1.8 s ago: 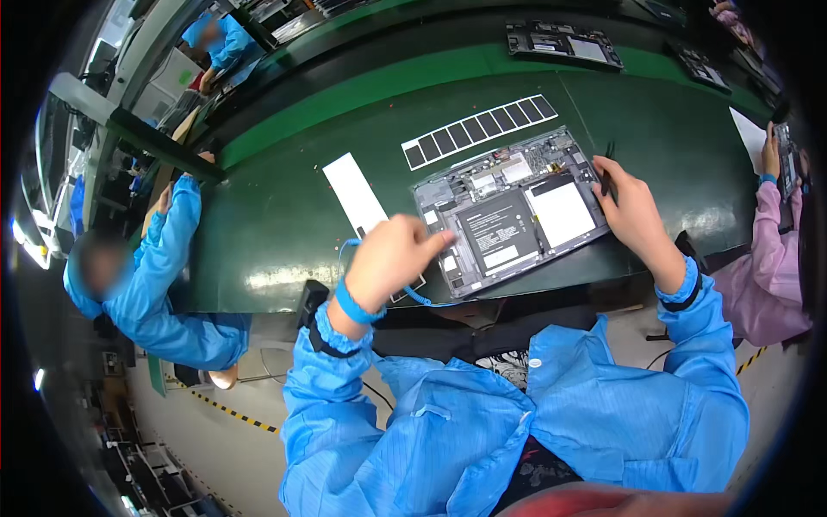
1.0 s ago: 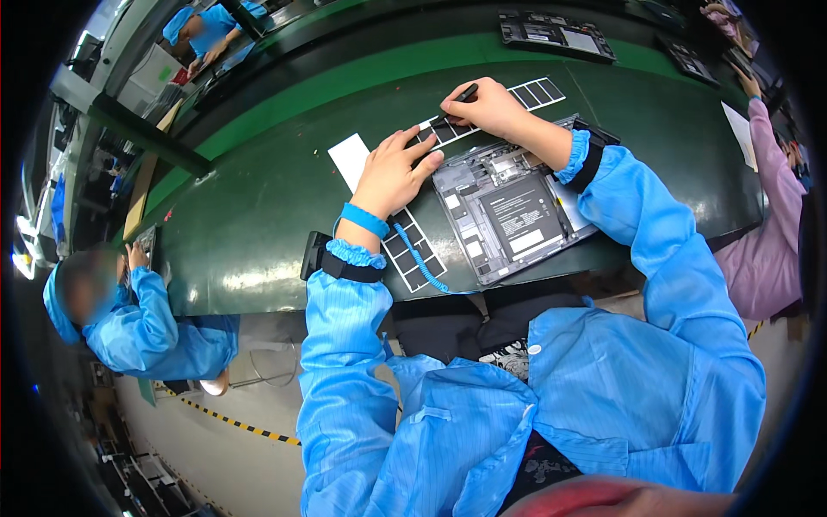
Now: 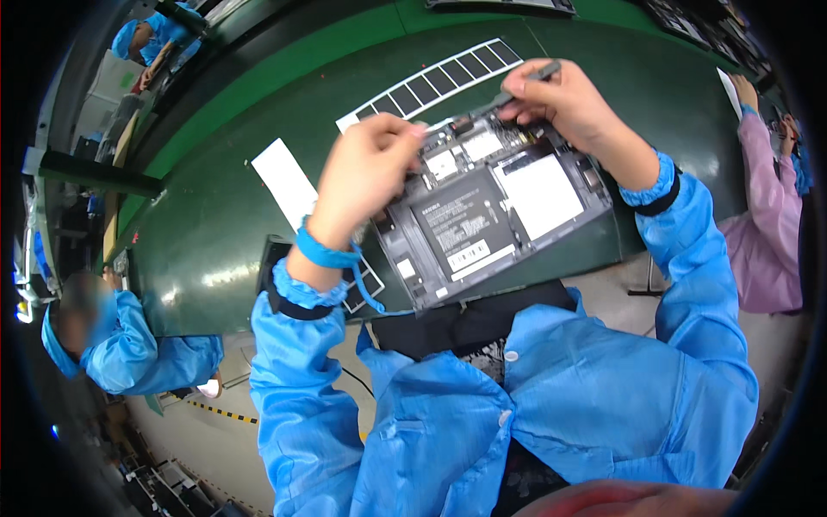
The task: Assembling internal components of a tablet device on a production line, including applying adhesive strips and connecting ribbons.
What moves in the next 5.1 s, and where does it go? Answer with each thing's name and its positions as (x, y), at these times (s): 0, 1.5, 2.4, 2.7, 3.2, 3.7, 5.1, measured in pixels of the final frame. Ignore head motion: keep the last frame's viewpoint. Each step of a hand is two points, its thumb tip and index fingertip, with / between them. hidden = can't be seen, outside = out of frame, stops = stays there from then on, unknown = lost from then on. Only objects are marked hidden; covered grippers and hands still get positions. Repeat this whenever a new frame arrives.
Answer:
black tweezers: (523, 84) (509, 93) (532, 76) (525, 78) (341, 176) (305, 198) (476, 138)
small black adhesive strip: hidden hidden hidden hidden hidden (302, 233) (419, 169)
left hand: (422, 129)/(418, 140) (459, 127)/(438, 145) (451, 133)/(407, 160) (320, 139)/(324, 147) (337, 257)/(296, 231) (345, 242)/(286, 212) (441, 245)/(429, 204)
right hand: (513, 84)/(504, 86) (496, 93)/(491, 95) (508, 79)/(499, 80) (509, 74)/(501, 75) (324, 194)/(332, 182) (297, 213)/(303, 198) (461, 139)/(451, 133)

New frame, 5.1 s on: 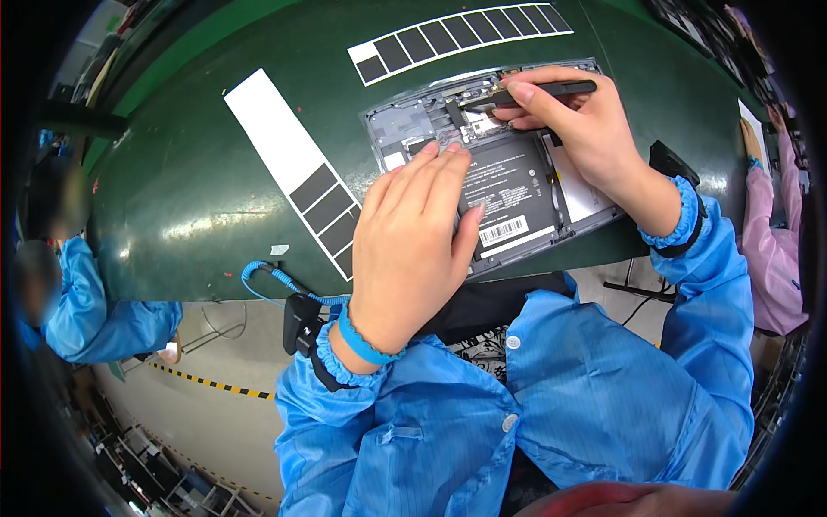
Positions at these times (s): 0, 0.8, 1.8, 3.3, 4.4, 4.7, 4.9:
black tweezers: (532, 93) (532, 94) (534, 80) (350, 114) (603, 63) (595, 62) (596, 62)
small black adhesive strip: (455, 114) (452, 111) hidden hidden (413, 118) stops
small black adhesive strip: hidden hidden hidden (320, 174) (570, 92) stops
left hand: (468, 209)/(467, 157) (492, 204)/(482, 154) (496, 176)/(465, 115) (358, 193)/(315, 161) (575, 195)/(591, 161) (577, 194)/(591, 160) (577, 188)/(589, 150)
right hand: (519, 89)/(500, 81) (516, 92)/(499, 82) (517, 72)/(502, 67) (330, 133)/(333, 123) (598, 60)/(580, 58) stops

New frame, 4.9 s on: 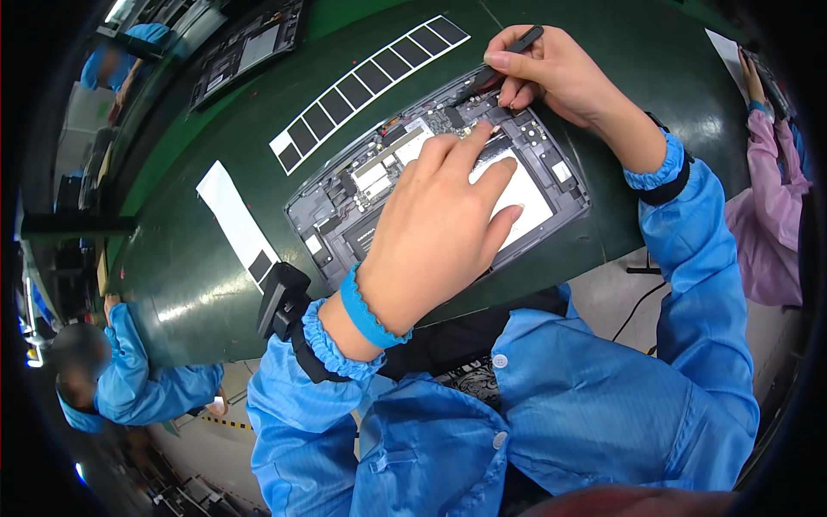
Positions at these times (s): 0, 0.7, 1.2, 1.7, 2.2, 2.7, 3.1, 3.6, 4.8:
black tweezers: (501, 61) (536, 25) hidden hidden hidden hidden hidden hidden (310, 91)
open tablet chassis: (437, 194) (437, 194) (428, 203) outside (328, 2) (240, 62) stops
open tablet chassis: outside outside outside outside outside outside outside outside (437, 201)
left hand: (507, 211)/(510, 166) (481, 271)/(476, 192) (352, 339)/(311, 271) (317, 271)/(282, 239) (314, 282)/(280, 248) (311, 292)/(279, 255) (310, 292)/(279, 256) (312, 283)/(278, 250) (317, 204)/(299, 188)
right hand: (491, 59)/(483, 59) (519, 19)/(503, 12) (538, 152)/(529, 104) outside outside outside outside unknown

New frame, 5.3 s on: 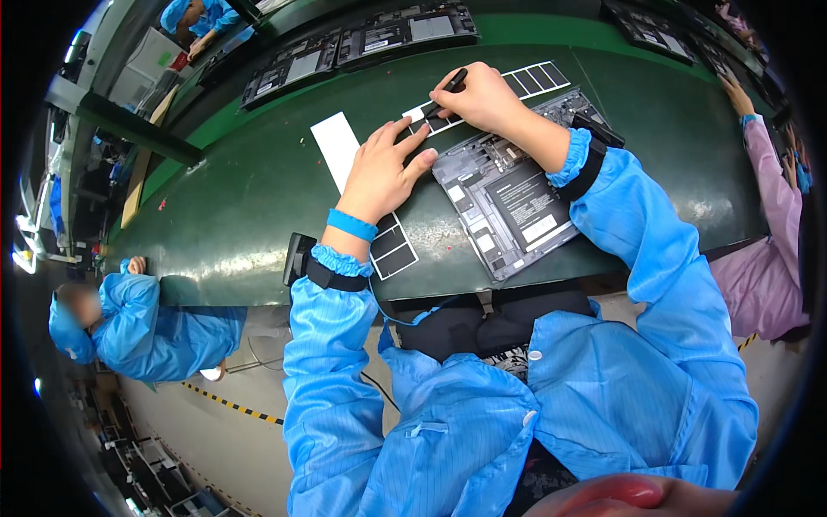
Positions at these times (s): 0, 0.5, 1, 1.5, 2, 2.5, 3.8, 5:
black tweezers: (443, 94) (537, 69) (556, 94) (536, 103) (539, 106) (538, 109) (560, 82) (447, 140)
left hand: (432, 155)/(423, 130) (425, 133)/(424, 120) (516, 125)/(503, 125) (512, 122)/(499, 136) (516, 124)/(499, 136) (515, 123)/(499, 134) (393, 252)/(368, 221) (406, 233)/(380, 209)
right hand: (435, 95)/(439, 97) (533, 58)/(528, 58) (558, 82)/(557, 85) (550, 83)/(546, 87) (550, 89)/(545, 93) (546, 89)/(542, 94) (546, 79)/(536, 79) (434, 142)/(428, 135)

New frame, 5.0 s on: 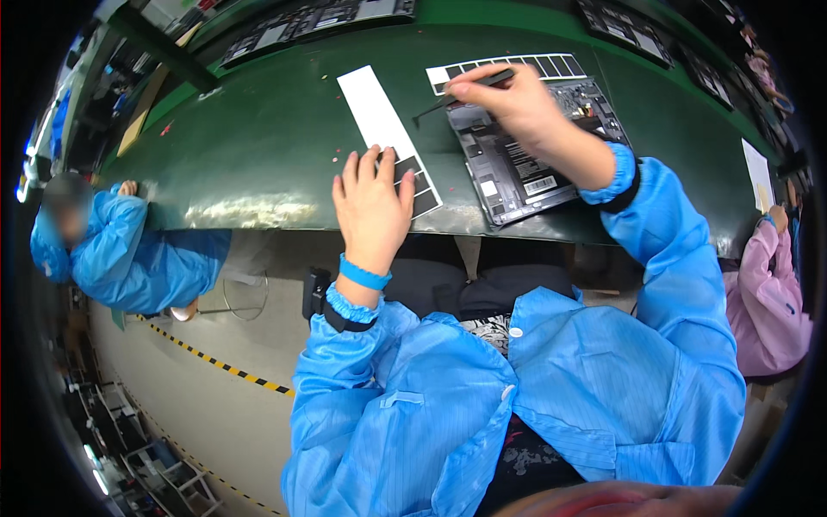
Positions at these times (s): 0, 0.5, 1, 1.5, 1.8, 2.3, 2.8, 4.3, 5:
black tweezers: (465, 92) (550, 90) (544, 92) (542, 91) (543, 86) (426, 108) (412, 121) (596, 79) (596, 79)
small black adhesive strip: (416, 123) (496, 116) (497, 115) (495, 111) hidden hidden hidden (492, 116) (492, 116)
left hand: (407, 177)/(387, 150) (517, 208)/(524, 162) (515, 210)/(523, 161) (534, 185)/(516, 135) (538, 179)/(518, 129) (397, 174)/(373, 149) (413, 180)/(378, 154) (585, 169)/(590, 141) (586, 163)/(586, 130)
right hand: (454, 90)/(448, 85) (545, 82)/(531, 82) (535, 88)/(526, 89) (535, 86)/(526, 87) (535, 82)/(524, 81) (414, 114)/(417, 110) (401, 125)/(403, 115) (595, 68)/(588, 67) (594, 66)/(586, 66)

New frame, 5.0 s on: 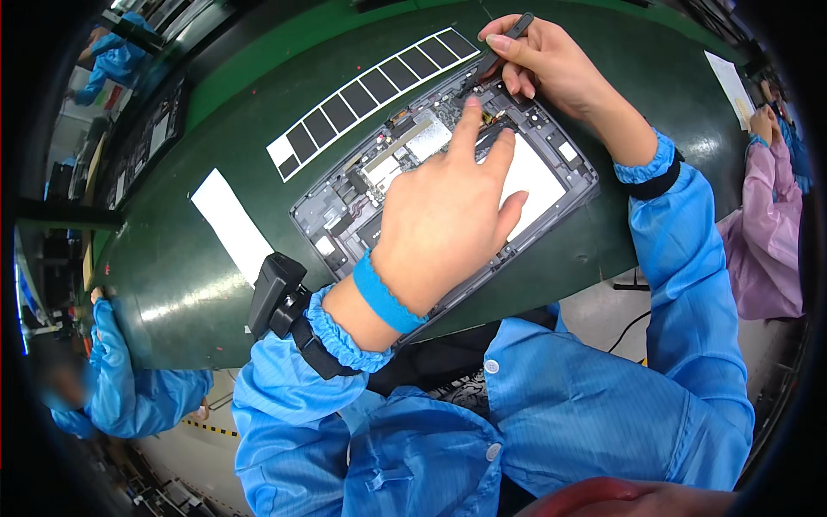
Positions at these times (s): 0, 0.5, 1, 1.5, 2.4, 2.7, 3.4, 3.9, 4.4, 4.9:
black tweezers: (500, 48) (545, 23) hidden hidden hidden hidden (580, 104) (325, 99) stops
open tablet chassis: (442, 191) (442, 191) (432, 201) (198, 70) (137, 127) stops
open tablet chassis: outside outside outside outside outside outside (455, 190) (423, 206) stops
left hand: (512, 191)/(500, 138) (523, 196)/(502, 117) (410, 298)/(353, 237) (303, 283)/(256, 252) (329, 289)/(290, 257) (330, 284)/(283, 250) (398, 319)/(325, 270) (315, 180)/(313, 149) (327, 187)/(316, 150) (324, 183)/(317, 151)
right hand: (488, 32)/(480, 33) (524, 16)/(509, 15) (554, 132)/(546, 90) outside outside outside (562, 120)/(557, 84) (303, 107)/(321, 118) (307, 105)/(324, 110) (313, 110)/(322, 108)

